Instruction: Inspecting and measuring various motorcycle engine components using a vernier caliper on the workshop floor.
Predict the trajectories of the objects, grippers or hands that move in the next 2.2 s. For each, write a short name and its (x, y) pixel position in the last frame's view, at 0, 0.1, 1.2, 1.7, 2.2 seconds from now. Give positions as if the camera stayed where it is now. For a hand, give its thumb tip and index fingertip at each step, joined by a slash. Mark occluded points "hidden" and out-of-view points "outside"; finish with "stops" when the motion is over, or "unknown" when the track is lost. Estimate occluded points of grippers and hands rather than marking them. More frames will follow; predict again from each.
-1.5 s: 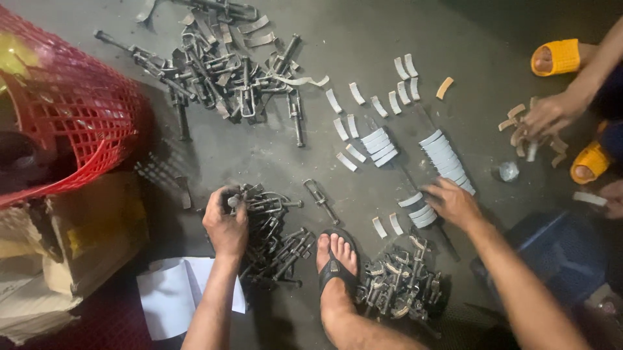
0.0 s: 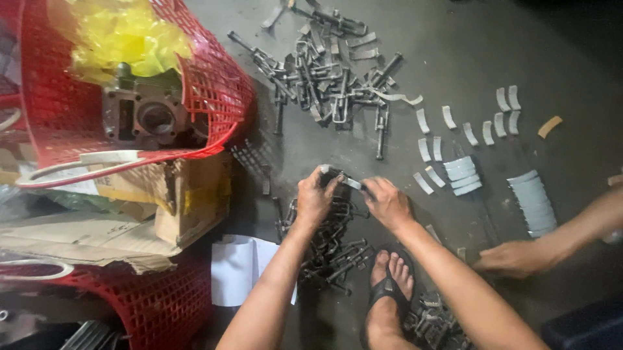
metal bracket with long bolt: (330, 175) (335, 177) (343, 179) (339, 175) (340, 174)
right hand: (363, 194)/(364, 181) (365, 192)/(364, 178) (423, 233)/(439, 216) (372, 197)/(381, 186) (378, 201)/(385, 189)

